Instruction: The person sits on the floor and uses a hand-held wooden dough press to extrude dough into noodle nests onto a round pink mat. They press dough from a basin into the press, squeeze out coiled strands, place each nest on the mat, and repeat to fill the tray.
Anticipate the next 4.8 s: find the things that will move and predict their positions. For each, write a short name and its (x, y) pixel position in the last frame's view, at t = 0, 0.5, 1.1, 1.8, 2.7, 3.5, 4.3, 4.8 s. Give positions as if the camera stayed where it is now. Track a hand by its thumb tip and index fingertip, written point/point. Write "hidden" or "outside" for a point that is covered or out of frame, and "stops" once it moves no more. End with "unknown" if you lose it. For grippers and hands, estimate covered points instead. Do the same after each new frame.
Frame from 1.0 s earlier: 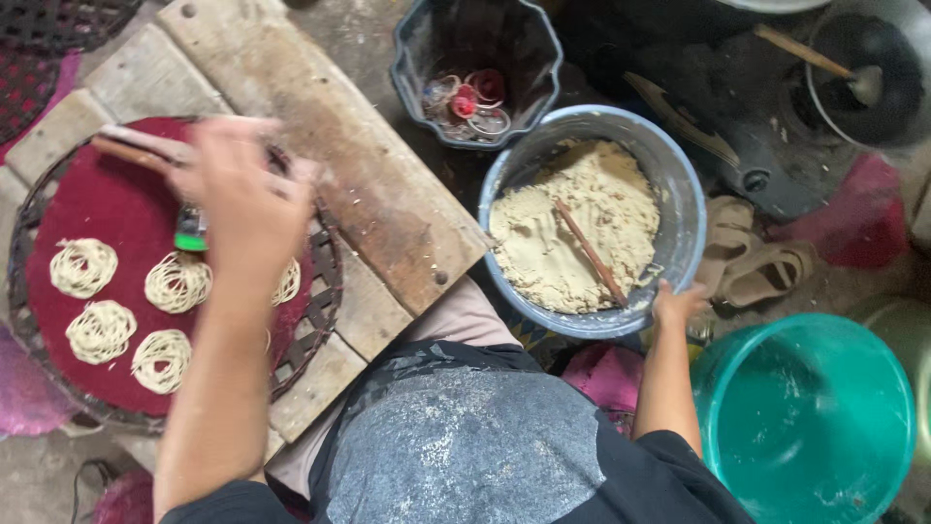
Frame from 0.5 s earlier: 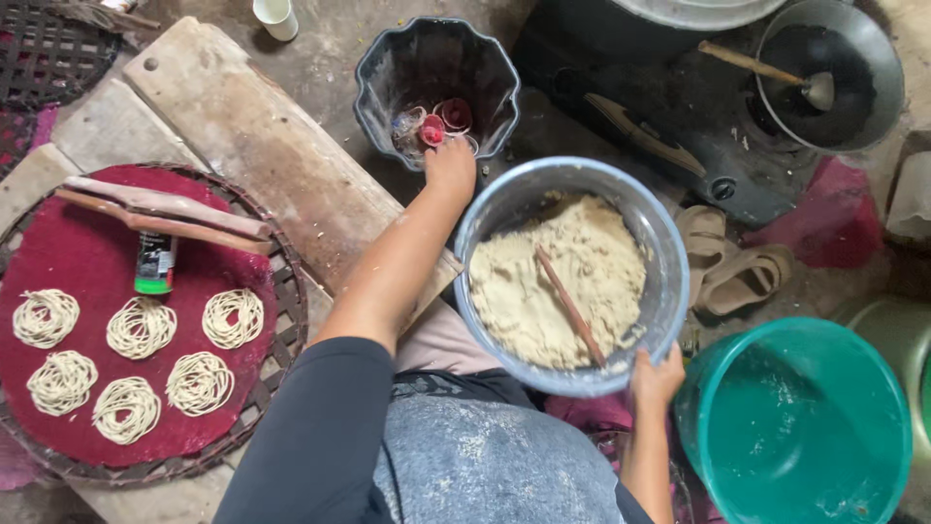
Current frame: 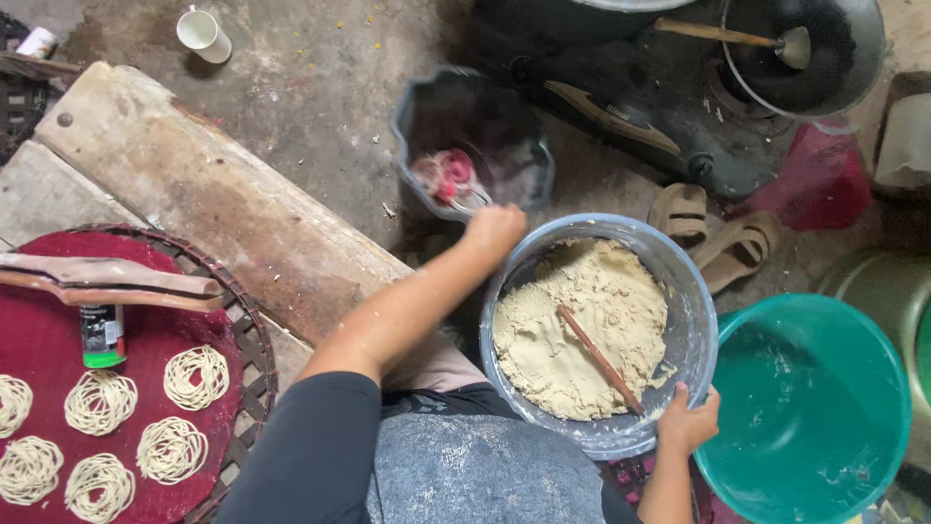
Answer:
blue basin of dough: (598, 335) (597, 334) (617, 392) (610, 395) (609, 397) (627, 217) (574, 162) (564, 150)
black fluted plastic pot: (473, 146) (485, 174) (485, 174) (510, 196) (521, 197) hidden hidden hidden
left hand: (515, 221)/(514, 222) (504, 291)/(484, 256) (515, 371)/(522, 335) (487, 297)/(484, 272) (543, 329)/(541, 322) (455, 199)/(441, 175) (430, 220)/(405, 172) (344, 281)/(325, 219)
right hand: (679, 377)/(705, 376) (679, 378)/(713, 372) (673, 462)/(711, 468) (525, 269)/(520, 264) (687, 439)/(710, 447) (777, 241)/(809, 220) (722, 145)/(736, 136) (682, 136)/(718, 113)

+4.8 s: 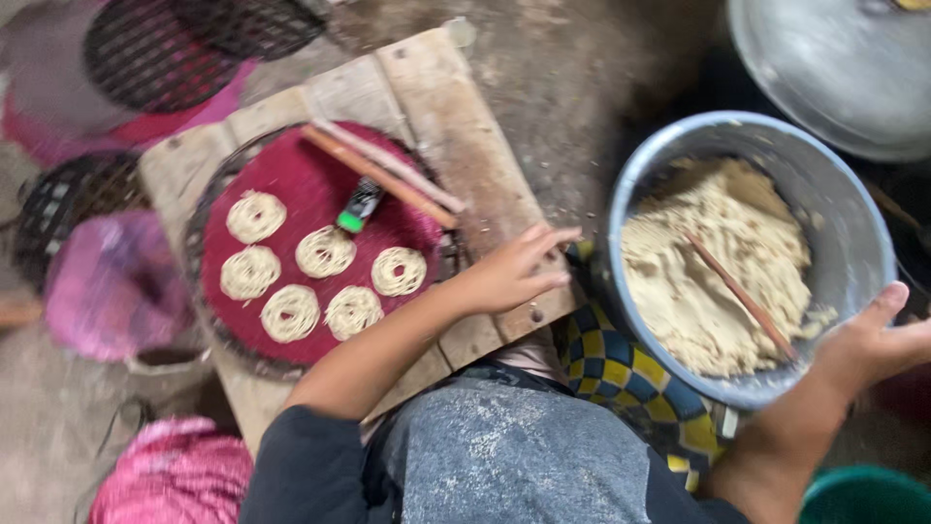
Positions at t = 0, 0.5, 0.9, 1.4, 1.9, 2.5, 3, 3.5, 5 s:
wooden dough press: (381, 175) (343, 135) (428, 328) (626, 349) (675, 275) (665, 232) (522, 218) (266, 344) (639, 241)
blue basin of dough: (751, 259) (741, 271) (741, 271) (741, 271) (741, 271) (741, 271) (741, 271) (747, 277) (739, 286)
left hand: (558, 278)/(567, 227) (317, 278)/(273, 228) (482, 345)/(483, 323) (584, 325)/(620, 297) (636, 296)/(644, 292) (681, 254)/(674, 195) (542, 246)/(546, 229) (321, 350)/(316, 342) (652, 263)/(651, 247)
right hand: (880, 289)/(920, 284) (398, 188)/(406, 136) (495, 345)/(480, 281) (724, 412)/(706, 387) (825, 268)/(829, 246) (713, 262)/(724, 241) (647, 350)/(629, 319) (871, 345)/(926, 336) (663, 257)/(655, 246)

